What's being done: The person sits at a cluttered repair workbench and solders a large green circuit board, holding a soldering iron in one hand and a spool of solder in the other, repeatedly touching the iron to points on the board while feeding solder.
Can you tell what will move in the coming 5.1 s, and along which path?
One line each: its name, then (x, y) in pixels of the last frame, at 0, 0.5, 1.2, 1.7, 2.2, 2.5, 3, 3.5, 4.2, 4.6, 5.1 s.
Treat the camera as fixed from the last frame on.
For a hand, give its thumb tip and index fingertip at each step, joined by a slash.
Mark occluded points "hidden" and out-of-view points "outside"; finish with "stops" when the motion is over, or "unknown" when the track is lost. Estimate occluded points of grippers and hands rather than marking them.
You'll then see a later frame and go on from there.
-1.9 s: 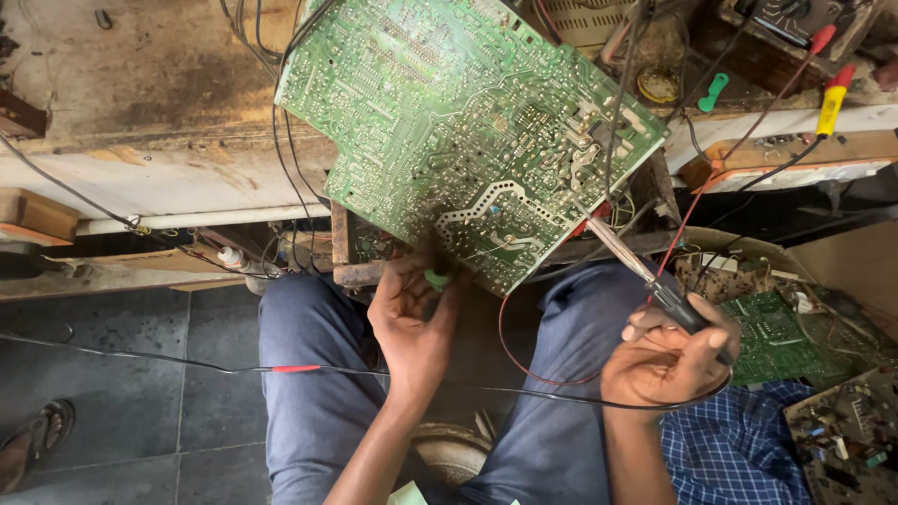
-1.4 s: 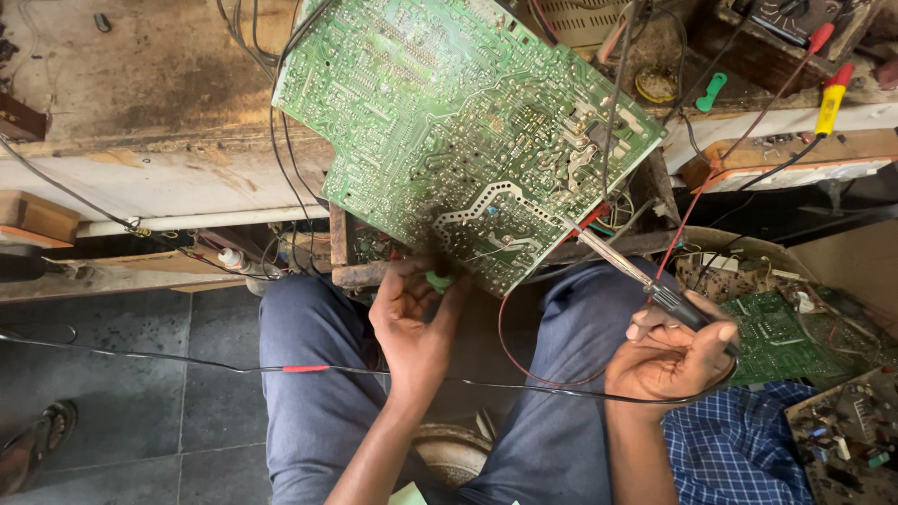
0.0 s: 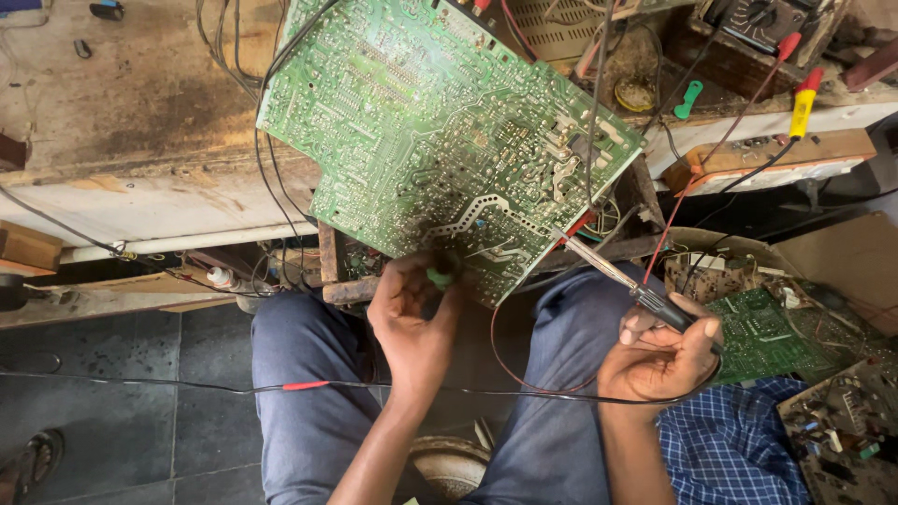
black-handled soldering iron: (634, 289) (688, 259) (771, 299) (809, 175) (833, 151) (829, 160) (819, 143) (830, 145) (824, 145) (839, 145) (846, 142)
green spool of solder wire: (439, 274) (535, 206) (593, 241) (689, 136) (732, 120) (725, 125) (723, 111) (731, 116) (736, 114) (742, 113) (748, 111)
left hand: (463, 280)/(439, 258) (559, 222)/(531, 194) (612, 251)/(590, 221) (691, 154)/(677, 133) (738, 133)/(724, 114) (731, 136)/(718, 116) (729, 123)/(715, 103) (738, 129)/(724, 110) (743, 127)/(727, 108) (748, 126)/(733, 109) (754, 123)/(741, 105)
right hand: (718, 336)/(669, 308) (769, 297)/(721, 284) (860, 342)/(852, 318) (877, 197)/(815, 200) (891, 171)/(858, 166) (891, 178)/(854, 175) (878, 161)/(846, 159) (892, 165)/(851, 159) (887, 162)/(849, 156) outside/(862, 157) outside/(868, 155)

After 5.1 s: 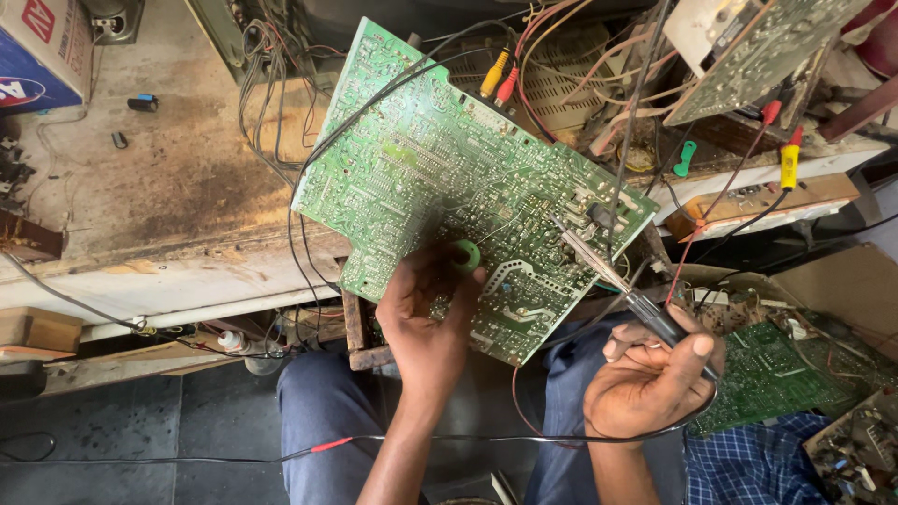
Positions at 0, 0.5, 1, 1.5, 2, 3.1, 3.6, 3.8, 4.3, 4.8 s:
black-handled soldering iron: (631, 295) (623, 277) (628, 291) (638, 299) (647, 290) (669, 294) (672, 282) (671, 283) (678, 299) (677, 305)
green spool of solder wire: (464, 255) (479, 240) (488, 249) (503, 257) (517, 248) (536, 254) (540, 244) (540, 244) (545, 256) (547, 264)
left hand: (477, 274)/(453, 247) (491, 258)/(465, 230) (502, 268)/(475, 241) (514, 274)/(489, 245) (528, 266)/(504, 238) (548, 271)/(523, 244) (552, 260)/(528, 235) (552, 260)/(529, 235) (556, 272)/(533, 248) (560, 281)/(537, 256)
right hand: (713, 344)/(665, 317) (691, 322)/(666, 298) (692, 339)/(671, 311) (699, 349)/(684, 317) (708, 337)/(692, 307) (732, 341)/(711, 312) (730, 329)/(714, 301) (728, 328)/(713, 302) (732, 350)/(721, 319) (734, 357)/(720, 326)

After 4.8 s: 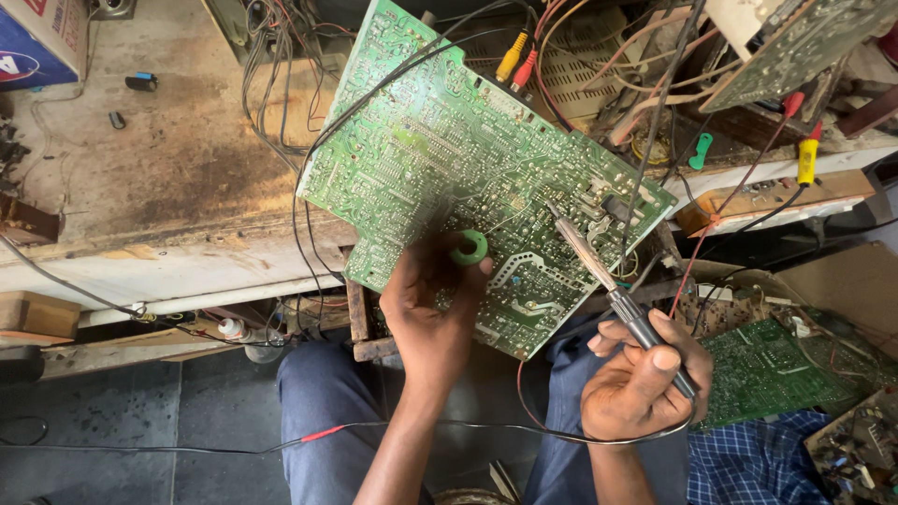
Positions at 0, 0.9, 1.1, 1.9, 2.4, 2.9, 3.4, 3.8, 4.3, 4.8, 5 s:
black-handled soldering iron: (616, 292) (639, 314) (645, 319) (653, 323) (689, 344) (676, 381) (618, 377) (639, 388) (621, 341) (592, 346) (590, 348)
green spool of solder wire: (470, 247) (482, 269) (490, 275) (474, 273) (464, 294) (530, 413) (532, 422) (508, 421) (386, 332) (379, 332) (378, 334)
left hand: (484, 267)/(458, 237) (498, 286)/(471, 257) (504, 297)/(471, 258) (486, 297)/(458, 264) (474, 323)/(442, 288) (529, 439)/(531, 396) (536, 449)/(533, 405) (512, 446)/(504, 399) (403, 349)/(369, 329) (397, 351)/(361, 329) (395, 352)/(360, 331)
right hand: (673, 351)/(664, 315) (700, 381)/(689, 342) (710, 386)/(700, 345) (722, 394)/(706, 354) (780, 423)/(733, 373) (683, 475)/(708, 432) (616, 428)/(634, 414) (639, 461)/(659, 429) (704, 418)/(673, 358) (663, 415)/(642, 357) (665, 419)/(641, 360)

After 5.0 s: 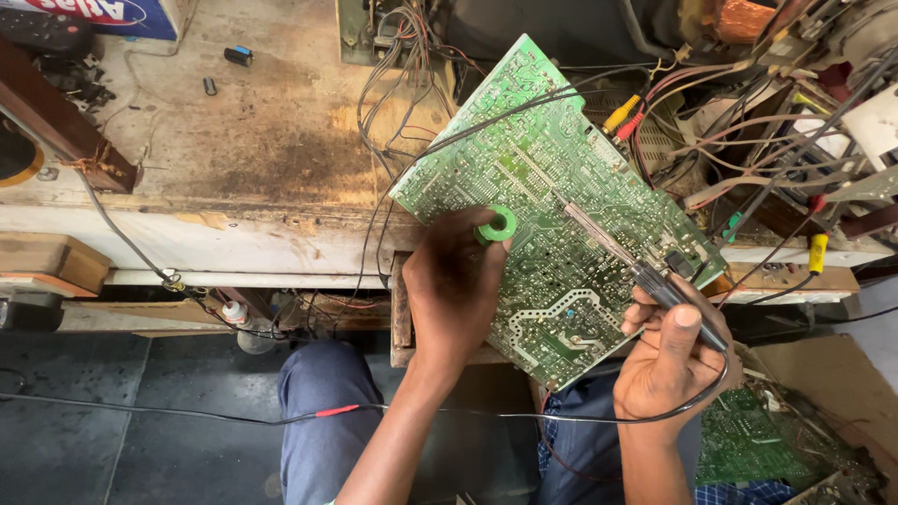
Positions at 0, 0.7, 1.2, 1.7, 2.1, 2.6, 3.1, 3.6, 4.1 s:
black-handled soldering iron: (640, 269) (634, 269) (633, 266) (629, 263) (662, 284) (669, 361) (661, 356) (666, 325) (649, 332)
green spool of solder wire: (497, 223) (491, 222) (488, 216) (482, 213) (476, 234) (590, 371) (580, 377) (502, 298) (523, 287)
left hand: (503, 242)/(487, 216) (495, 239)/(483, 213) (493, 235)/(481, 209) (488, 232)/(475, 205) (487, 253)/(469, 217) (613, 395)/(597, 359) (595, 398)/(575, 365) (525, 297)/(496, 285) (540, 282)/(516, 272)
right hand: (693, 312)/(673, 285) (683, 317)/(666, 289) (682, 312)/(663, 285) (677, 307)/(659, 282) (708, 348)/(689, 307) (643, 416)/(672, 391) (646, 395)/(665, 385) (707, 376)/(702, 342) (686, 381)/(683, 344)

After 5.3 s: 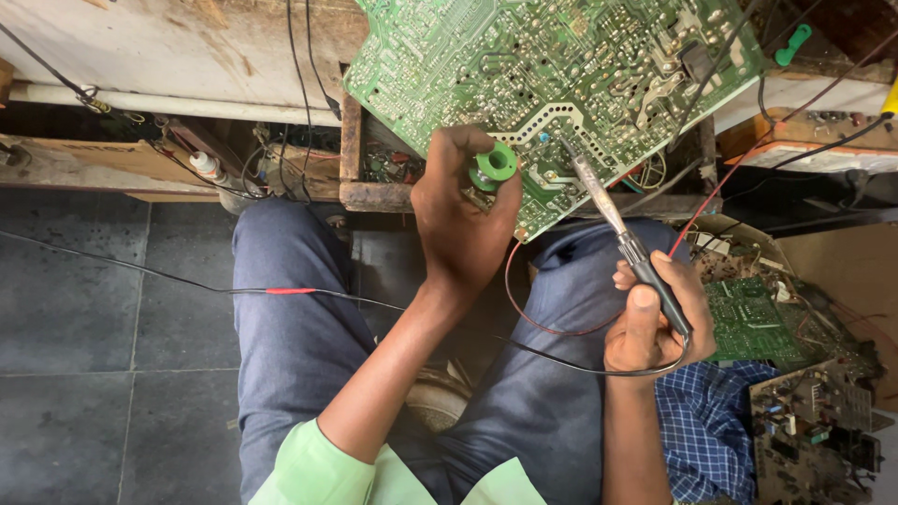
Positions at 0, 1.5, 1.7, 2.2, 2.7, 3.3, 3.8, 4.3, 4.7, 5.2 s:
black-handled soldering iron: (626, 238) (658, 254) (660, 253) (657, 248) (644, 244) (632, 238) (621, 237) (620, 236) (619, 234) (636, 235)
green spool of solder wire: (494, 164) (517, 171) (524, 172) (517, 174) (486, 183) (475, 179) (464, 178) (454, 174) (475, 159) (471, 167)
left hand: (513, 163)/(485, 149) (539, 168)/(510, 156) (547, 167)/(517, 156) (541, 171)/(508, 154) (511, 183)/(477, 167) (500, 182)/(467, 162) (490, 178)/(458, 160) (480, 177)/(447, 156) (499, 161)/(465, 139) (496, 167)/(462, 150)
right hand: (644, 287)/(665, 259) (678, 306)/(699, 274) (685, 307)/(703, 274) (679, 304)/(703, 274) (666, 299)/(686, 267) (657, 293)/(676, 258) (645, 291)/(661, 256) (639, 292)/(659, 260) (639, 291)/(659, 256) (662, 289)/(679, 259)

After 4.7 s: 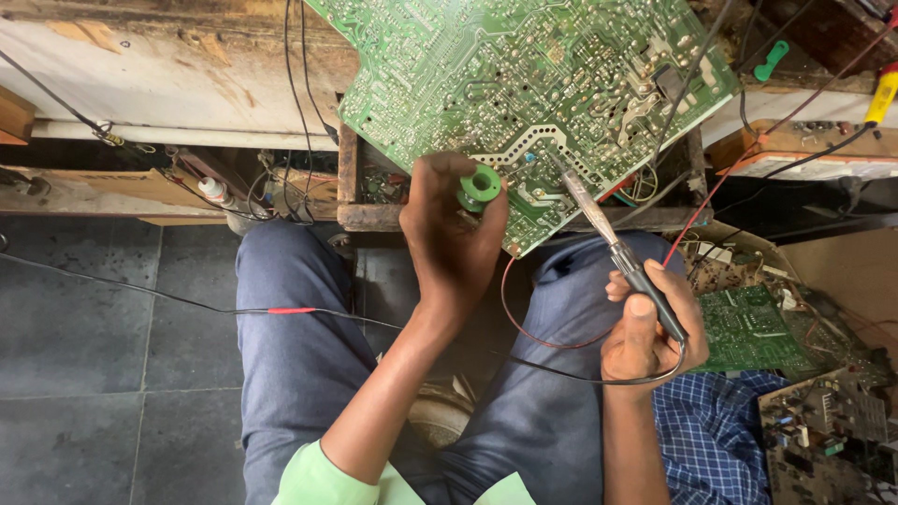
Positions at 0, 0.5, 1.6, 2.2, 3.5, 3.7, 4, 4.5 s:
black-handled soldering iron: (617, 247) (634, 246) (665, 252) (681, 253) (659, 279) (650, 279) (647, 283) (650, 273)
green spool of solder wire: (478, 187) (476, 194) (477, 206) (492, 210) (485, 219) (485, 219) (483, 222) (507, 224)
left hand: (500, 186)/(469, 169) (498, 192)/(467, 179) (500, 202)/(470, 189) (512, 207)/(485, 195) (509, 218)/(480, 204) (507, 218)/(480, 204) (506, 222)/(478, 207) (528, 224)/(500, 211)
right hand: (639, 299)/(656, 265) (661, 297)/(675, 267) (699, 300)/(701, 272) (715, 301)/(716, 277) (712, 316)/(701, 293) (711, 316)/(697, 295) (710, 318)/(696, 299) (713, 313)/(694, 287)

